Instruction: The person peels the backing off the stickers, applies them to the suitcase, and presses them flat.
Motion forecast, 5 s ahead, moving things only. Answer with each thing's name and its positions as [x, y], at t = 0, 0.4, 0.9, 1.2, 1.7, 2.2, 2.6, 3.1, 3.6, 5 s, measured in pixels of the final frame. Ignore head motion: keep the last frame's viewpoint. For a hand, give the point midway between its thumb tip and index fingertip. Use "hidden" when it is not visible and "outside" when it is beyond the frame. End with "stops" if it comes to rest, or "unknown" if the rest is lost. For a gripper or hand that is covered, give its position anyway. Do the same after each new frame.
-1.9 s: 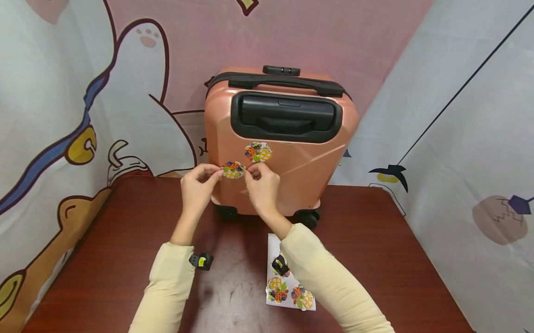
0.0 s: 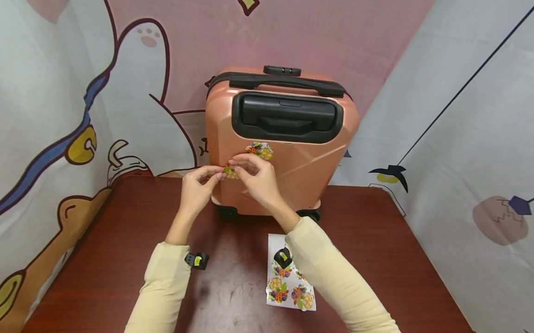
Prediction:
left hand: [228, 171] [227, 173] [228, 172] [228, 172] [227, 173] [227, 173] [228, 173] [229, 173] [230, 174] [242, 190]
right hand: [238, 165] [242, 182] [237, 167] [238, 181] [237, 177] [236, 172] [238, 170] [243, 177] [247, 177] [267, 199]

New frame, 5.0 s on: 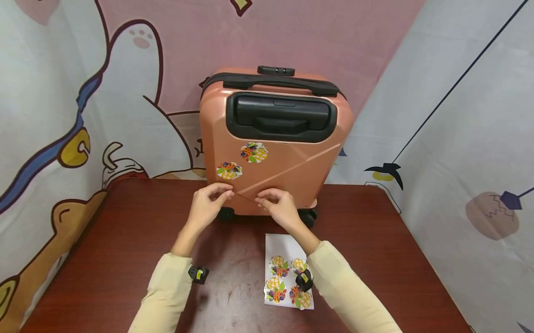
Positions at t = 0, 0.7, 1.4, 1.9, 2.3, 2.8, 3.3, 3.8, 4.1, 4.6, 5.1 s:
left hand: [238, 191] [249, 216] [262, 242] [269, 253] [271, 255] stops
right hand: [263, 199] [282, 224] [310, 247] [313, 251] stops

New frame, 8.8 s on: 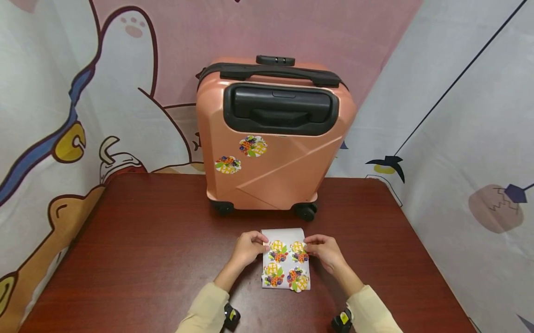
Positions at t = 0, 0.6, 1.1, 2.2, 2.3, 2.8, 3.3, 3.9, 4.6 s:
round fruit sticker: [278, 252] [278, 252] [278, 252] [279, 251] [280, 252] [283, 250] [285, 247] [282, 237] [276, 232]
left hand: [274, 247] [275, 247] [276, 246] [276, 243] [275, 243] [272, 243] [270, 240] [276, 235] [272, 232]
right hand: [310, 245] [307, 236] [288, 241] [287, 245] [287, 245] [293, 246] [296, 242] [293, 233] [288, 227]

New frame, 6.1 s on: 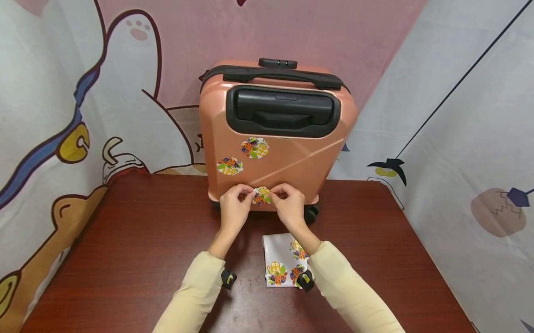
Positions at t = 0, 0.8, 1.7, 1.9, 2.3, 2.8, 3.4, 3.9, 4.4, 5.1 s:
right hand: [276, 193] [276, 189] [277, 190] [274, 196] [270, 201] [265, 190] [266, 192] [270, 203] [272, 197] [276, 191]

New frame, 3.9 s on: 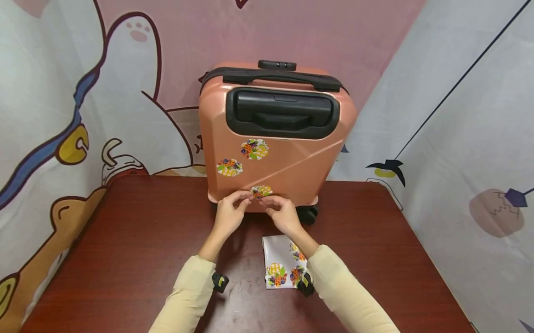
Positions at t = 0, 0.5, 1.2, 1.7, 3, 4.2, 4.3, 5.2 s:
left hand: [256, 197] [256, 197] [257, 197] [257, 197] [258, 207] [266, 237] [266, 239] [271, 245]
right hand: [269, 204] [271, 198] [275, 192] [280, 191] [289, 209] [311, 240] [311, 242] [308, 244]

